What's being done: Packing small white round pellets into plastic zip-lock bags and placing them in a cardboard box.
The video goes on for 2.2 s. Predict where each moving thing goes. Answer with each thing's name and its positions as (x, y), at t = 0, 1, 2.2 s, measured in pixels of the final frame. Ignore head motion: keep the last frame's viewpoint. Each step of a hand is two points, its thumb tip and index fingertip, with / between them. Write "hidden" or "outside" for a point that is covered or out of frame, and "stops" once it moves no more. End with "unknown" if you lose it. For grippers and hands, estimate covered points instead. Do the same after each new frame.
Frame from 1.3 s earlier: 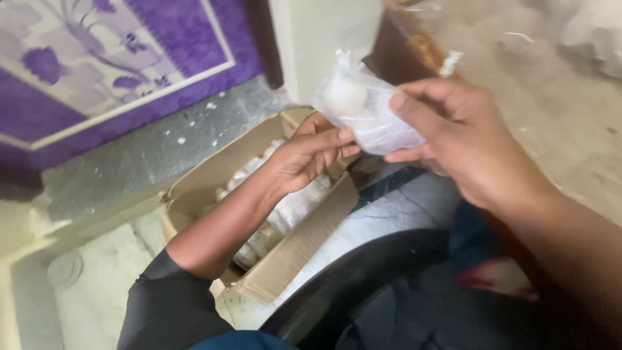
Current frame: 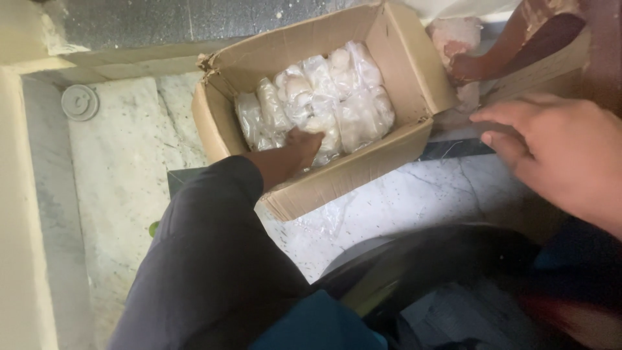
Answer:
left hand: (327, 133)/(297, 132) (328, 150)/(325, 107) outside
right hand: (488, 139)/(480, 114) (499, 162)/(445, 128) outside

